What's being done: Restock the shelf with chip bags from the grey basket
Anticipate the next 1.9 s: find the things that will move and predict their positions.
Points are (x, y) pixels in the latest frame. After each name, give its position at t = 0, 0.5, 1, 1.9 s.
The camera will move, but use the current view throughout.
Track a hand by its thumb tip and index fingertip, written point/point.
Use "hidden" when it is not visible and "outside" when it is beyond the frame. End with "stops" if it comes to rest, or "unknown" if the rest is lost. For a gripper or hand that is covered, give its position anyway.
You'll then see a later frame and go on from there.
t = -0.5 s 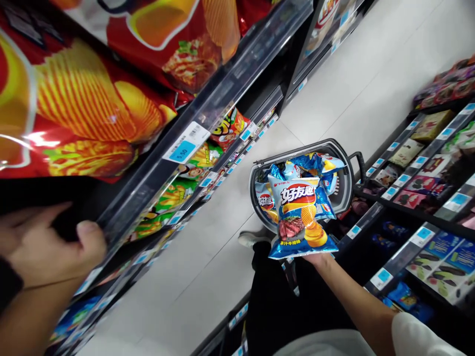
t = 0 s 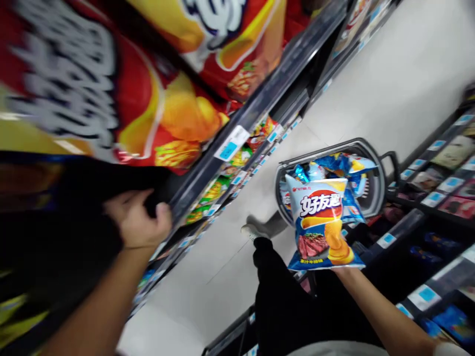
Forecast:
blue chip bag: hidden (231, 265) (151, 271) (35, 280)
left hand: (174, 201)/(161, 194) (148, 216)/(149, 201) (102, 303)/(134, 256) (29, 303)/(56, 261)

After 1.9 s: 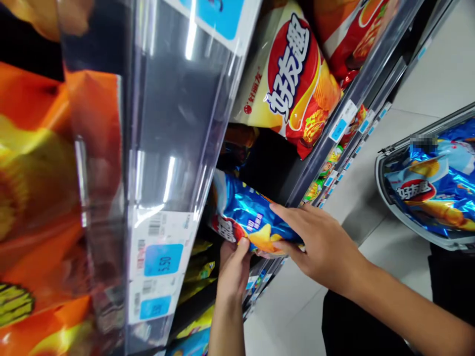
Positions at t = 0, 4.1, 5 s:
blue chip bag: (427, 196) (449, 190) hidden
left hand: (246, 232)/(244, 220) (287, 182)/(281, 179) unknown
right hand: (278, 236)/(269, 207) (458, 215)/outside unknown

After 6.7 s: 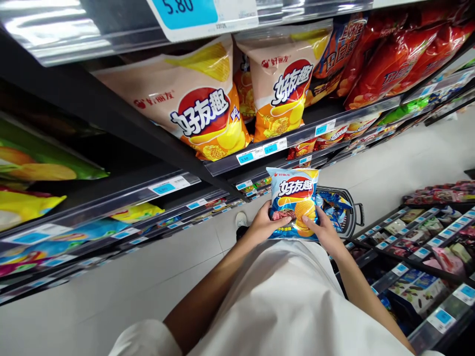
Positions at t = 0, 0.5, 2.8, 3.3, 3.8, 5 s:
blue chip bag: (293, 204) (300, 211) hidden (258, 154) (267, 158) (284, 154)
right hand: (301, 215)/(304, 202) (307, 209)/(311, 197) (315, 235)/(312, 233) (311, 236)/(307, 234) (309, 237)/(306, 234) (318, 232)/(319, 231)

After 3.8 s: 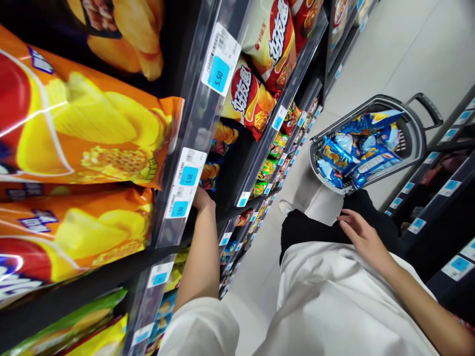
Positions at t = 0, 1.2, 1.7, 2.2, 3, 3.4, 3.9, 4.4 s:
blue chip bag: (210, 176) (216, 158) (216, 158) (216, 158) hidden hidden hidden hidden
blue chip bag: (375, 166) (375, 166) (378, 165) (381, 163) (318, 283) (235, 332) (203, 286) (197, 305)
left hand: (195, 181)/(191, 173) (249, 175)/(246, 172) unknown
right hand: (340, 222)/(339, 212) (361, 190)/(363, 187) unknown

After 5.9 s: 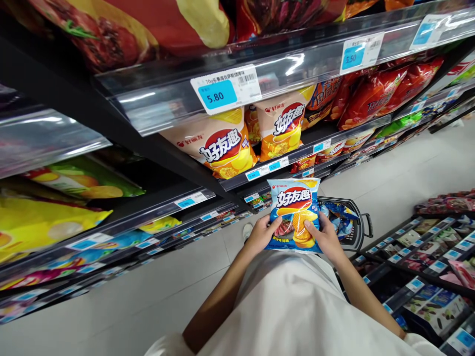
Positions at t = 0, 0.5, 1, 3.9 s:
blue chip bag: (294, 214) (291, 215) (292, 214) (276, 171)
left hand: (283, 217)/(284, 221) (280, 217)/(280, 228) (280, 218)/(280, 218) (285, 171)/(285, 165)
right hand: (302, 223)/(305, 213) (301, 224)/(304, 212) (301, 221)/(303, 212) (332, 264)/(334, 256)

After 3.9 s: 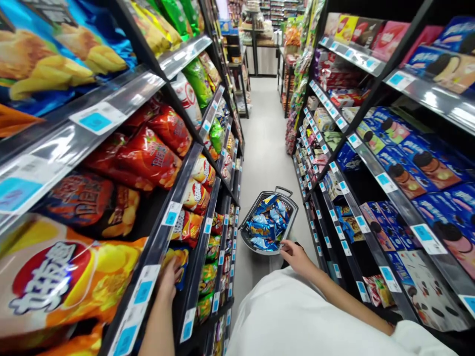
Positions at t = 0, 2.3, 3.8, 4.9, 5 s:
blue chip bag: hidden (257, 223) (203, 290) (218, 287) (220, 287)
left hand: (178, 257)/(171, 253) (246, 312)/(254, 317) (230, 298)/(205, 292) (184, 308)/(204, 277) (190, 302)/(206, 278)
right hand: (281, 252)/(278, 244) (263, 234)/(264, 232) (219, 243)/(201, 254) (223, 281)/(218, 259) (222, 282)/(218, 262)

